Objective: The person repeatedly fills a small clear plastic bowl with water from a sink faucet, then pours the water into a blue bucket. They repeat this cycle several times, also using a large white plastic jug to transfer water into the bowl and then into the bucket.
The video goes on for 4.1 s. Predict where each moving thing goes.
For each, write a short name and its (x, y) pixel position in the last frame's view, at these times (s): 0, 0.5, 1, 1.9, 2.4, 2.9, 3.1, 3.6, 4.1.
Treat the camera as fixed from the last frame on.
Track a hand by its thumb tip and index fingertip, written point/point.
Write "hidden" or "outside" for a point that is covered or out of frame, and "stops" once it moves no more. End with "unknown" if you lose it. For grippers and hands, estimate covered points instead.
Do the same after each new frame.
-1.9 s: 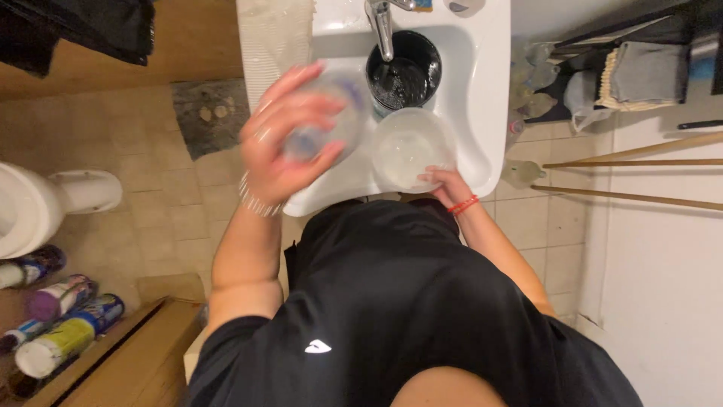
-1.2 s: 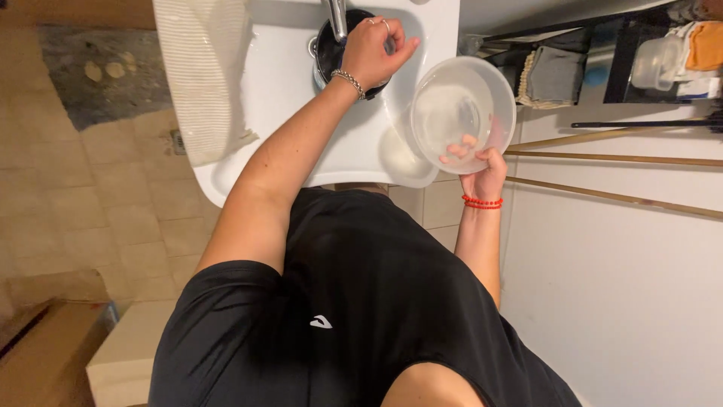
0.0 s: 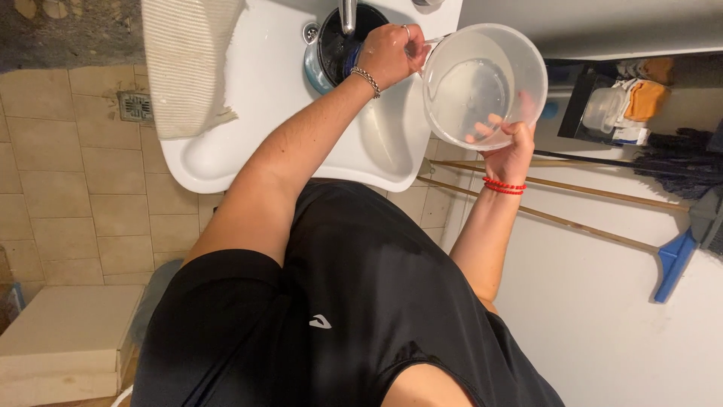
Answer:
clear plastic bowl: (483, 87) (498, 81) (507, 77) (516, 75) (522, 74) (524, 71) (527, 69) (533, 67) (534, 65)
left hand: (425, 50)/(417, 53) (418, 59)/(420, 56) stops
right hand: (505, 127)/(520, 91) (521, 121)/(537, 86) (533, 115)/(549, 84) (548, 104)/(561, 86) (553, 101)/(570, 85) (556, 95)/(577, 81) (561, 93)/(583, 81) (568, 93)/(596, 81) (565, 90)/(599, 78)

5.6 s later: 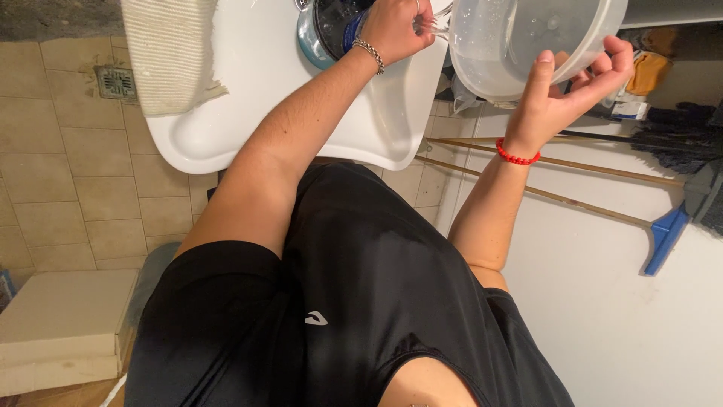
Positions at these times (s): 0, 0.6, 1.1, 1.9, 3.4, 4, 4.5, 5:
clear plastic bowl: (533, 34) (519, 33) (481, 58) (360, 75) (326, 37) stops
clear plastic bottle with blue label: (360, 28) (358, 28) (369, 33) (322, 55) (371, 23) (327, 51) (399, 36) (357, 31)
teal bucket with black interior: (336, 25) (336, 25) (336, 25) (336, 25) (336, 25) (344, 54) (442, 106) (479, 122)
left hand: (426, 35)/(422, 29) (424, 31)/(422, 29) (409, 40)/(406, 20) (335, 55)/(339, 49) (340, 45)/(337, 51) (308, 66)/(300, 78) (424, 25)/(429, 38) (392, 43)/(384, 48)
right hand: (548, 53)/(598, 43) (510, 55)/(573, 40) (508, 85)/(533, 79) (394, 90)/(402, 90) (305, 82)/(322, 50) (288, 111)/(307, 108) (391, 134)/(421, 153) (454, 157)/(483, 170)

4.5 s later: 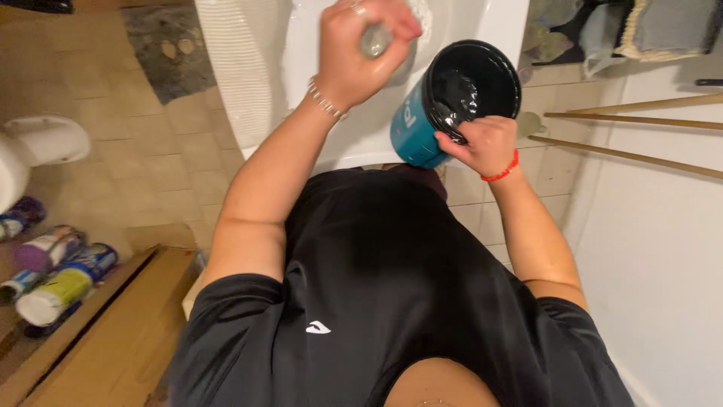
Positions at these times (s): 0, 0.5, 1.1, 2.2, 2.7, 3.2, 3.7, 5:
clear plastic bottle with blue label: (375, 47) (388, 32) (370, 43) (379, 39) (381, 38) stops
teal bucket with black interior: (459, 102) (478, 121) (411, 129) (437, 125) (443, 129) (457, 132) (468, 136) (474, 137)
left hand: (403, 27)/(408, 40) (427, 33)/(419, 40) (437, 32)/(425, 38) (449, 29)/(444, 22) (452, 28)/(448, 22) (454, 28)/(453, 15) (457, 28)/(451, 20) (460, 27)/(455, 15)
right hand: (437, 130)/(474, 146) (492, 154)/(537, 165) (457, 146)/(512, 142) (482, 127)/(543, 127) (486, 137)/(550, 137) (497, 137)/(564, 136) (504, 142)/(574, 139) (503, 142)/(585, 134)

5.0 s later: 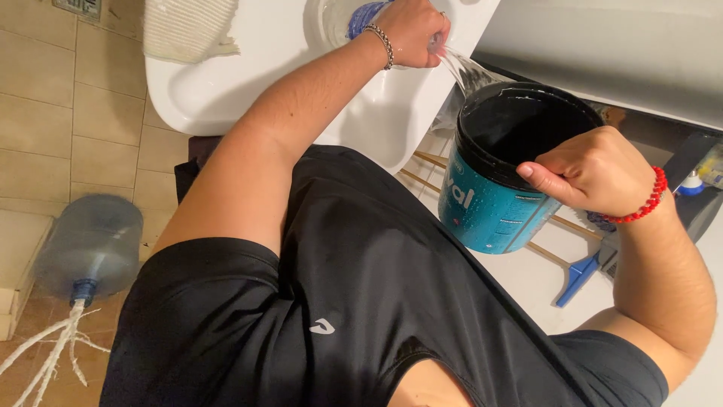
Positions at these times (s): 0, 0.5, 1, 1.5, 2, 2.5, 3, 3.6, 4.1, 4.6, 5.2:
clear plastic bottle with blue label: (368, 21) (368, 23) (368, 22) (369, 23) (369, 23) (368, 23) (367, 25) (359, 21) (362, 37) (338, 18) (344, 21)
teal bucket with black interior: (519, 164) (520, 164) (523, 162) (526, 163) (530, 164) (531, 165) (529, 163) (486, 117) (430, 82) (385, 63) (364, 24)
left hand: (435, 57)/(435, 45) (435, 61)/(433, 51) (437, 59)/(434, 50) (437, 58)/(436, 49) (436, 59)/(434, 50) (437, 62)/(436, 51) (435, 61)/(434, 54) (422, 56)/(410, 45) (375, 56)/(369, 48) (340, 47)/(339, 41) (330, 46)/(318, 40)
right hand: (525, 174)/(570, 186) (525, 173)/(572, 185) (526, 169)/(578, 178) (525, 169)/(578, 176) (527, 170)/(579, 175) (524, 168)/(579, 172) (522, 165)/(575, 170) (468, 177)/(519, 165) (399, 107)/(427, 115) (356, 94)/(373, 101) (338, 57)/(352, 65)

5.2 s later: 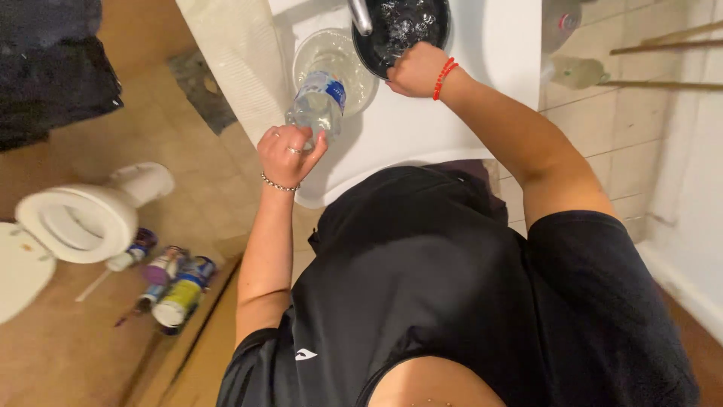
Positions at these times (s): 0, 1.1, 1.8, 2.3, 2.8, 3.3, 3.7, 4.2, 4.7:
clear plastic bottle with blue label: (317, 106) (714, 44) (594, 12) hidden hidden hidden hidden hidden hidden
teal bucket with black interior: (401, 29) (422, 24) stops
large white plastic jug: hidden (516, 79) (516, 79) (516, 79) (519, 82) (508, 78) (521, 81) (528, 91) (591, 124)
left hand: (320, 129)/(304, 137) (674, 91)/outside (606, 23)/(613, 11) unknown
right hand: (388, 82)/(406, 76) (567, 146)/(564, 148) (528, 145)/(526, 145) (503, 139)/(506, 137) (501, 80)/(508, 78) (504, 84)/(506, 79) (515, 89)/(517, 84) (521, 101)/(524, 95) (568, 151)/(585, 137)

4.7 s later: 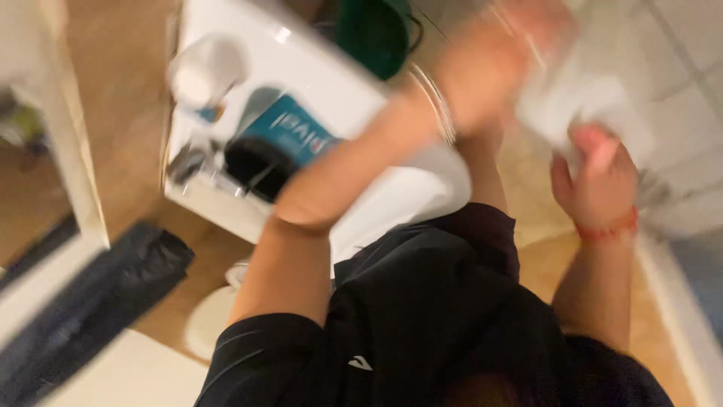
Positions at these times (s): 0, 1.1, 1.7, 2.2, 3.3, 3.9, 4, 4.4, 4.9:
clear plastic bowl: hidden (298, 162) (298, 171) (292, 218) (304, 245) (202, 274) (195, 284) (169, 302) (150, 312)
large white plastic jug: (582, 113) (211, 352) (208, 353) (178, 396) (223, 275) (223, 260) (225, 259) (227, 253) (230, 249)
left hand: (519, 65)/(558, 41) (233, 352)/(220, 352) (222, 358)/(218, 353) (199, 402)/(188, 394) (196, 249)/(195, 256) (209, 244)/(196, 238) (213, 244)/(198, 239) (222, 239)/(209, 239) (224, 237)/(210, 235)
right hand: (564, 157)/(582, 132) (321, 178)/(342, 158) (333, 167)/(324, 130) (331, 200)/(316, 169) (385, 234)/(365, 172) (223, 288)/(187, 154) (211, 301)/(189, 168) (151, 341)/(98, 197) (80, 359)/(91, 246)

